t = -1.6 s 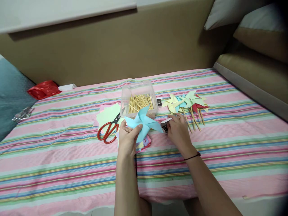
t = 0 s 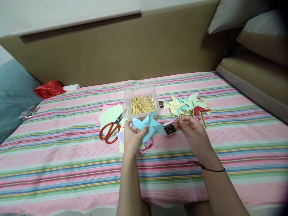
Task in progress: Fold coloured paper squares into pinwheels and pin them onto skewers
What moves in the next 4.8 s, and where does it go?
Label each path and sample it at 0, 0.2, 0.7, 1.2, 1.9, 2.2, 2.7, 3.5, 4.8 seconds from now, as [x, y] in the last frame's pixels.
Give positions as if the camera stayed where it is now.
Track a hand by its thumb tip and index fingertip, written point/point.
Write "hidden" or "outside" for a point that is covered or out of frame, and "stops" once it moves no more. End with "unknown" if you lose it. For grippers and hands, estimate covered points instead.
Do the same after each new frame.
light blue paper pinwheel: [150, 126] [151, 126] [155, 127] [158, 128] stops
small metal thumbtack: [179, 119] [178, 120] hidden hidden [160, 129] [160, 129] hidden hidden [161, 130]
left hand: [150, 125]/[136, 121] [152, 126]/[137, 121] [158, 127]/[145, 122] [160, 128]/[148, 122] [161, 128]/[146, 122] [161, 129]/[146, 123] [160, 129]/[147, 122] [162, 130]/[147, 122] [161, 130]/[145, 120]
right hand: [181, 121]/[180, 122] [179, 122]/[179, 122] [167, 129]/[167, 128] [163, 130]/[163, 131] [162, 129]/[162, 130] [162, 129]/[162, 130] [161, 131]/[168, 129] [161, 133]/[172, 120] [162, 131]/[170, 119]

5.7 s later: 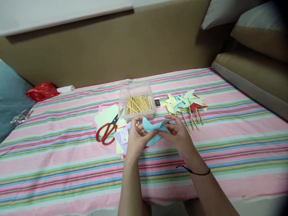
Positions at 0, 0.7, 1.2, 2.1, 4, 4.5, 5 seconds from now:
light blue paper pinwheel: [156, 129] [154, 127] [151, 129] [151, 130] [105, 142] stops
left hand: [159, 131]/[145, 120] [157, 129]/[142, 118] [154, 130]/[139, 114] [155, 129]/[143, 119] [102, 139]/[99, 122] [101, 142]/[96, 120] [101, 140]/[96, 123]
right hand: [158, 130]/[165, 119] [159, 128]/[165, 122] [161, 130]/[163, 125] [159, 128]/[161, 123] unknown

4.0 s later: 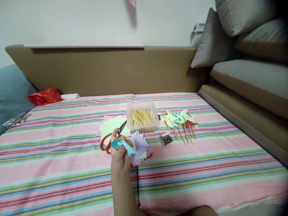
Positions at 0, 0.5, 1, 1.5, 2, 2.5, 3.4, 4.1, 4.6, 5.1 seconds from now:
light blue paper pinwheel: [124, 145] [123, 145] [123, 145] [117, 145] [119, 142] [130, 140] [148, 143] [144, 142] [144, 142] [143, 144]
wooden skewer: hidden hidden hidden hidden hidden [165, 124] [163, 135] [159, 140] [157, 144] [156, 143]
left hand: [125, 142]/[117, 129] [124, 144]/[114, 126] [123, 143]/[114, 129] [114, 146]/[108, 133] [118, 144]/[109, 133] [129, 139]/[118, 129] [149, 133]/[144, 126] [148, 133]/[140, 123] [147, 133]/[136, 123] [143, 132]/[134, 124]

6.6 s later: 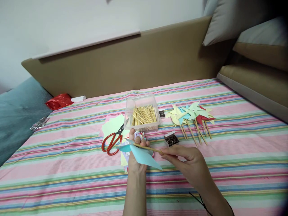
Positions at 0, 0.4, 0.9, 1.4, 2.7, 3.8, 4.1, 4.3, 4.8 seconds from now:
light blue paper pinwheel: [137, 152] [138, 155] [139, 157] [139, 158] [142, 141] [148, 134] stops
wooden skewer: [153, 150] [153, 150] [153, 151] [153, 152] [158, 145] [163, 141] stops
right hand: [163, 156]/[159, 152] [162, 155]/[158, 151] [163, 156]/[159, 152] [163, 156]/[159, 153] [171, 150]/[167, 147] [174, 145]/[169, 142] [173, 146]/[169, 142] stops

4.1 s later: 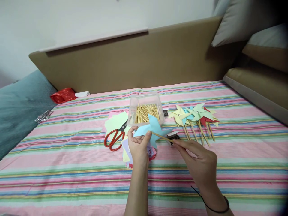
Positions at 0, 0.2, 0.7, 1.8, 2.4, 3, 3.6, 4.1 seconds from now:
light blue paper pinwheel: [152, 131] [152, 131] [152, 129] [148, 128] [158, 119] [153, 124] [148, 130] [151, 127]
small metal thumbtack: hidden hidden hidden hidden [158, 119] [153, 124] [148, 130] [151, 127]
left hand: [150, 131]/[137, 128] [151, 130]/[137, 125] [152, 131]/[138, 125] [146, 130]/[134, 125] [142, 128]/[138, 126] [149, 131]/[139, 126] [144, 130]/[134, 126] [138, 128]/[132, 125]
right hand: [177, 144]/[173, 140] [177, 144]/[173, 140] [175, 144]/[172, 140] [176, 144]/[173, 141] [173, 144]/[169, 142] [172, 146]/[167, 145] [174, 146]/[167, 145] [175, 145]/[170, 143]

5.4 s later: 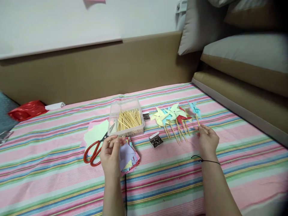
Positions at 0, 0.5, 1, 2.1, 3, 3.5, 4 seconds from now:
light blue paper pinwheel: [194, 110] [190, 112] [189, 115] stops
wooden skewer: [198, 122] [197, 122] [195, 127] stops
small white labelled box: hidden hidden [117, 154] [114, 158] [96, 162] [110, 161] [117, 157]
lavender paper square: [126, 156] [126, 156] [126, 156] [126, 156] [120, 159] [159, 141] [161, 144]
left hand: [118, 139]/[116, 137] [118, 138]/[116, 137] [114, 139]/[112, 138] [123, 164]/[119, 148] [108, 158]/[104, 153] [124, 163]/[116, 152] [126, 163]/[119, 149]
right hand: [199, 127]/[199, 125] [200, 127]/[202, 126] [204, 130]/[206, 125] [138, 155]/[135, 150] [135, 153]/[138, 156] [177, 140]/[177, 140] [176, 140]/[177, 140]

